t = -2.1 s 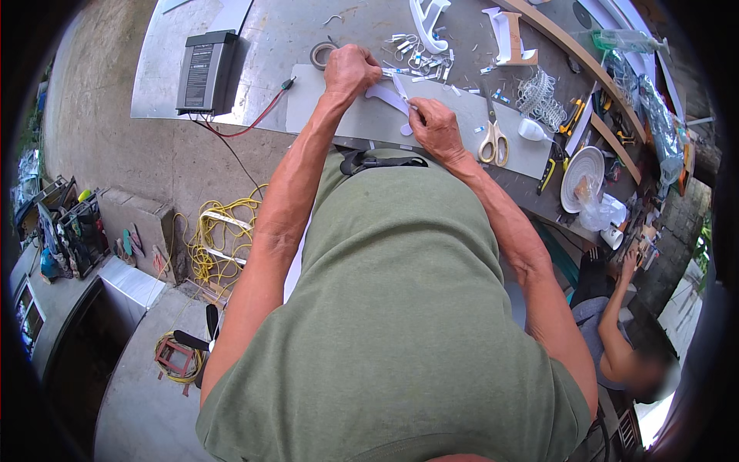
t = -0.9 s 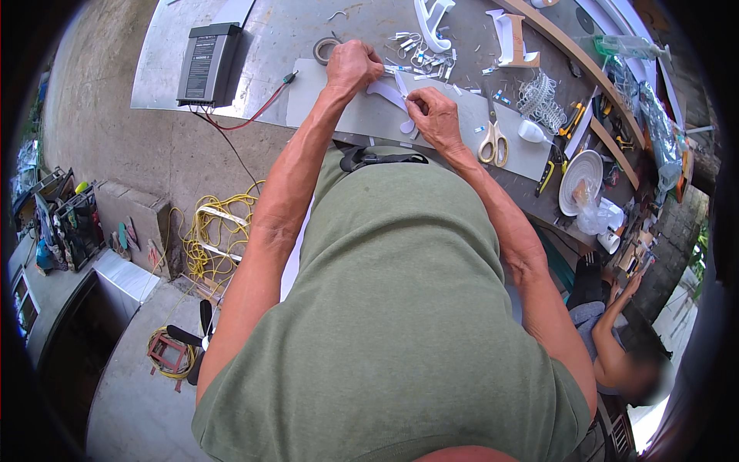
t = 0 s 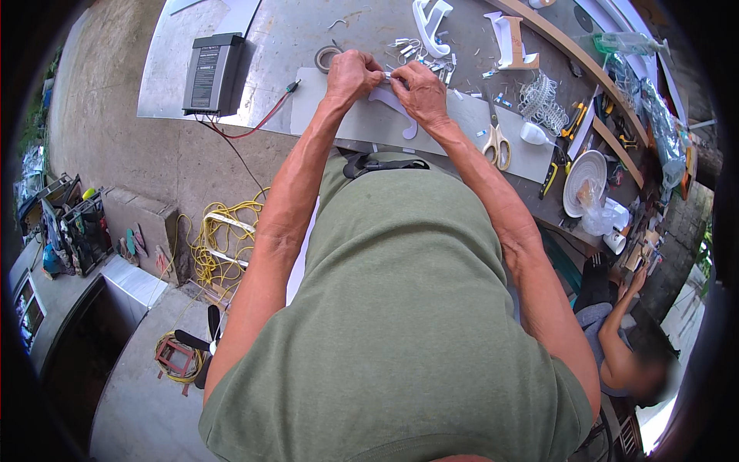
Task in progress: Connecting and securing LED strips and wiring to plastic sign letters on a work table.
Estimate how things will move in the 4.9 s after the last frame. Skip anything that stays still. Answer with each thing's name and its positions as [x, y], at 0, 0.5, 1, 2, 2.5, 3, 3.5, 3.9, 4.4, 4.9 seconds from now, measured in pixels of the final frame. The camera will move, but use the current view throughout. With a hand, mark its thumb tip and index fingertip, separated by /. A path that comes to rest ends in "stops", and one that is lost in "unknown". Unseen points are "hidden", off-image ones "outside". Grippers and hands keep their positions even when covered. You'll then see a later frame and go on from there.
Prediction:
short white LED module strip with wires: [388, 77] [395, 80] [397, 106] [392, 104] [398, 101] [398, 104] [397, 102] [395, 97] [401, 91] [401, 92]
left hand: [380, 75]/[376, 70] [387, 88]/[385, 79] [393, 84]/[400, 86] [381, 79]/[387, 76] [390, 69]/[397, 66] [392, 70]/[398, 68] [392, 73]/[399, 71] [392, 74]/[397, 70] [388, 73]/[386, 66] [390, 81]/[404, 66]
right hand: [392, 81]/[395, 76] [407, 83]/[412, 83] [415, 98]/[415, 96] [460, 135]/[459, 123] [411, 121]/[407, 114] [409, 120]/[405, 123] [410, 117]/[406, 116] [406, 109]/[398, 103] stops

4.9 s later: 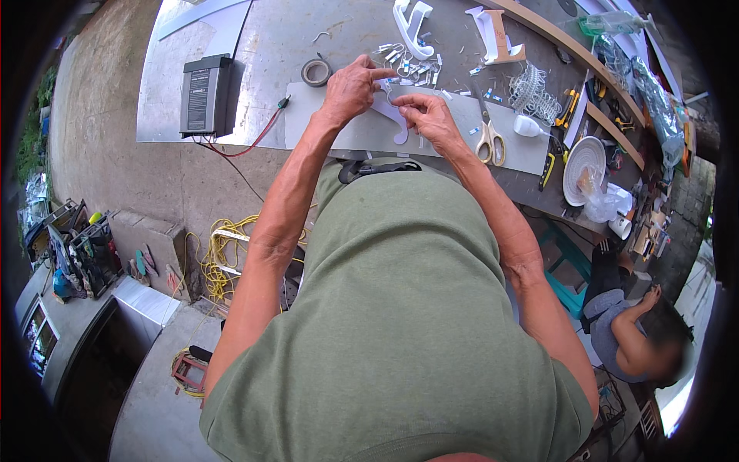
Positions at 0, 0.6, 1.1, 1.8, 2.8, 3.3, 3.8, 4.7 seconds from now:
short white LED module strip with wires: [390, 97] [393, 98] [393, 105] [395, 108] [393, 108] [391, 103] [388, 95] [417, 101]
left hand: [378, 87]/[390, 71] [366, 84]/[379, 80] [376, 84]/[380, 83] [375, 83]/[382, 83] [375, 83]/[381, 82] [374, 82]/[380, 81] [375, 85]/[379, 83] [415, 108]/[408, 95]
right hand: [399, 110]/[392, 105] [400, 109]/[400, 107] [396, 109]/[399, 113] [397, 112]/[401, 121] [394, 114]/[400, 121] [394, 113]/[399, 116] [396, 107]/[400, 104] [426, 102]/[422, 103]

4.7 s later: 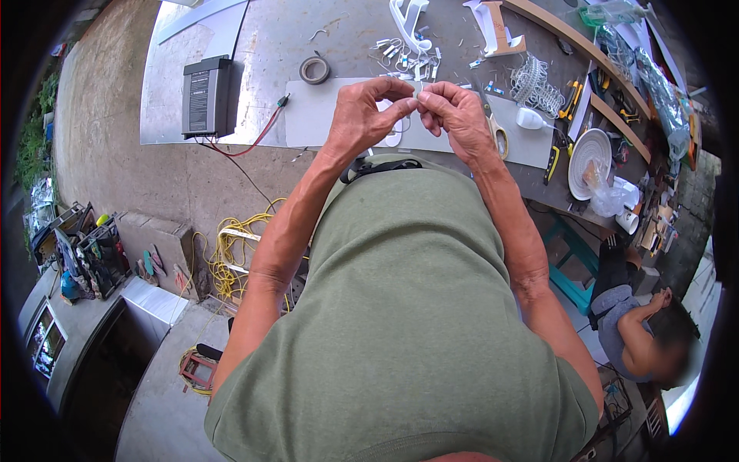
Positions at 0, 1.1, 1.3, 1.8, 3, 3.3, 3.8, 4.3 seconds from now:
short white LED module strip with wires: [416, 96] [403, 111] [402, 111] [407, 102] [398, 110] stops
left hand: [413, 102]/[407, 90] [396, 95]/[398, 87] [396, 96]/[399, 87] [403, 105]/[395, 88] [398, 118]/[383, 117] stops
right hand: [424, 96]/[421, 98] [413, 117]/[407, 118] [413, 116]/[407, 119] [409, 102]/[405, 99] [396, 103]/[396, 105] stops

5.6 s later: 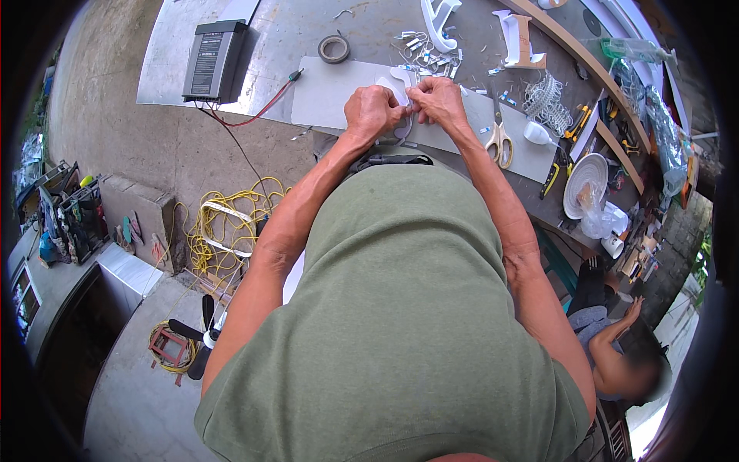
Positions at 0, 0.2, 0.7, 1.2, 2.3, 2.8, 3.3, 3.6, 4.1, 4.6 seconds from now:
right hand: [406, 89]/[413, 98] [408, 90]/[413, 99] [412, 120]/[414, 127] [412, 115]/[413, 123] [419, 106]/[415, 110] [422, 107]/[417, 112] [425, 111]/[421, 115] [425, 114]/[424, 114] [426, 121]/[427, 120] [422, 124]/[426, 126]

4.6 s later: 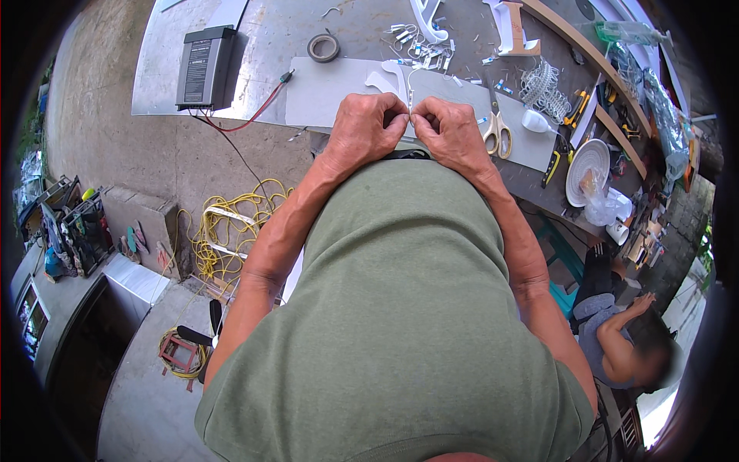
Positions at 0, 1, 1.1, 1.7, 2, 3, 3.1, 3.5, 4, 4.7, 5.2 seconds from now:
short white LED module strip with wires: [410, 107] [420, 116] [421, 114] [416, 109] [416, 113] [410, 116] [410, 117] [411, 116] [418, 107] [420, 120] [418, 108]
left hand: [404, 116]/[402, 111] [409, 110]/[417, 99] [413, 111]/[418, 99] [411, 110]/[412, 111] [413, 114]/[412, 116] [404, 120]/[403, 116] [403, 121]/[401, 117] [405, 119]/[404, 116] [393, 98]/[393, 96] [416, 130]/[414, 125] [413, 132]/[413, 125]
right hand: [416, 118]/[421, 119] [426, 109]/[425, 115] [427, 107]/[425, 114] [422, 105]/[419, 101] [422, 107]/[419, 103] [419, 119]/[418, 119] [418, 120]/[417, 120] [417, 118]/[416, 118] [428, 106]/[428, 98] [426, 116]/[428, 101] [426, 117]/[420, 114]

